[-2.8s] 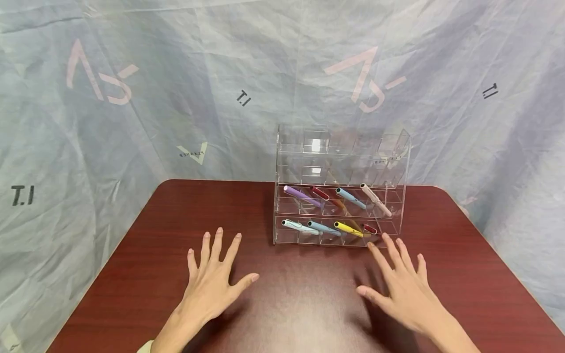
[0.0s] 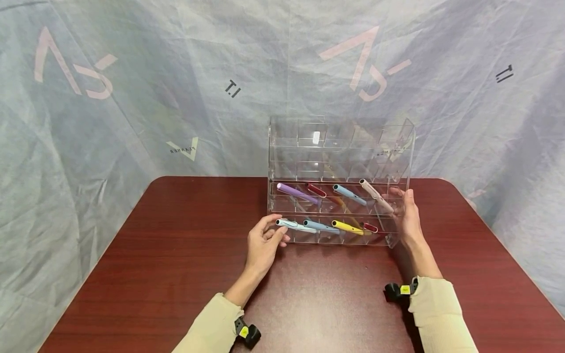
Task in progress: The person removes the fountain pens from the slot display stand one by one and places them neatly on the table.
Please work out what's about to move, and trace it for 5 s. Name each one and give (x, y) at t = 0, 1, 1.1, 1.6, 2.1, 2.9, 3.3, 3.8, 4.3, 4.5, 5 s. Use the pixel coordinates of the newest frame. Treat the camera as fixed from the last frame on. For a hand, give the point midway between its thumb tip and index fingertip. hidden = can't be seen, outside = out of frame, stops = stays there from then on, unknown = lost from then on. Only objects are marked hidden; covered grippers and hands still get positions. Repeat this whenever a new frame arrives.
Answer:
pale light blue fountain pen: (298, 227) (297, 227) (297, 227) (289, 226) (272, 220) (247, 215) (248, 218) (250, 223) (257, 225) stops
left hand: (286, 223) (294, 224) (294, 224) (284, 222) (264, 215) (237, 205) (239, 203) (246, 207) (255, 209) (257, 209) (260, 213)

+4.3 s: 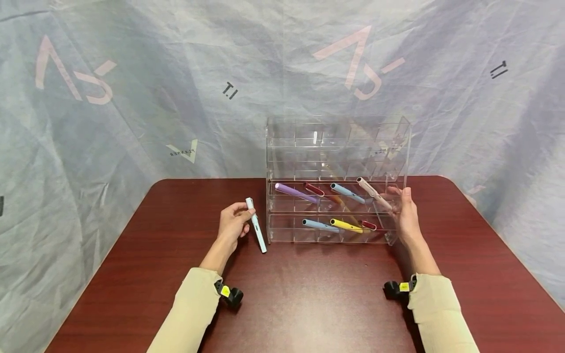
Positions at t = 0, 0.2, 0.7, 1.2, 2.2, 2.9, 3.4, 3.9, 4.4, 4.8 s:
pale light blue fountain pen: (257, 226) (258, 227) (260, 229) (261, 230) (259, 232) (257, 239) (254, 262) stops
left hand: (254, 209) (256, 210) (260, 213) (262, 215) (261, 214) (263, 222) (259, 244) (255, 234) (274, 221) (300, 228)

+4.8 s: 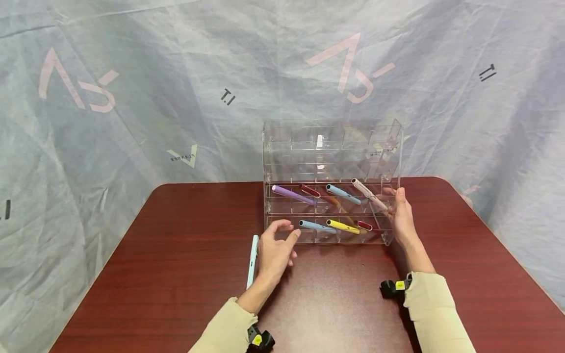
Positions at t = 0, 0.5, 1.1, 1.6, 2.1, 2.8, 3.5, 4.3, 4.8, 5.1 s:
gray-blue fountain pen: (317, 227) (317, 227) (318, 227) (318, 226) (310, 223) (290, 220) (256, 218) (239, 232) (242, 249) (242, 255)
left hand: (297, 228) (312, 227) (318, 226) (318, 225) (309, 222) (289, 218) (254, 216) (239, 222) (243, 236) (244, 243)

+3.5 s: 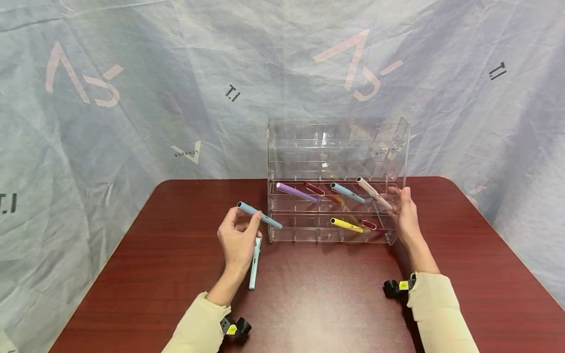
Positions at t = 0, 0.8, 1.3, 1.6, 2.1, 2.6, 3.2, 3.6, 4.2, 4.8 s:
gray-blue fountain pen: (260, 216) (242, 230) (245, 246) (245, 252) (243, 256) (246, 260) stops
left hand: (258, 214) (243, 219) (247, 233) (247, 241) (248, 245) (249, 249) (248, 245) (251, 226) (274, 219) (312, 220)

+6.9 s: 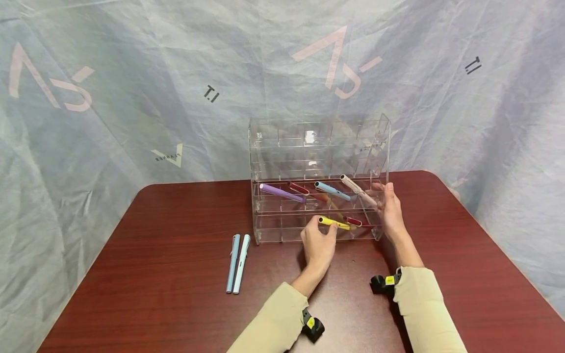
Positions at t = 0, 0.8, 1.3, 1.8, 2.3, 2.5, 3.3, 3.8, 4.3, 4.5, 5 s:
yellow fountain pen: (335, 224) (330, 221) (318, 214) (308, 212) (296, 210) (289, 211) (244, 213) (225, 220) (217, 233) (220, 240) (221, 253)
left hand: (335, 223) (330, 220) (318, 213) (309, 210) (297, 207) (289, 208) (244, 210) (223, 216) (216, 223) (219, 230) (222, 243)

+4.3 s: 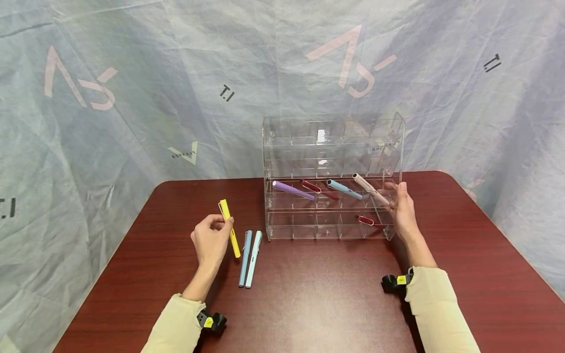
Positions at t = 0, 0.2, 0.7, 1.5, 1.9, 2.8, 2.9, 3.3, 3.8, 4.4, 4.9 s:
yellow fountain pen: (230, 228) (233, 235) (234, 248) (237, 258) stops
left hand: (229, 219) (232, 226) (235, 238) (239, 249) (238, 247) (260, 206) (266, 205) (292, 207) (322, 210) (338, 213) (346, 214)

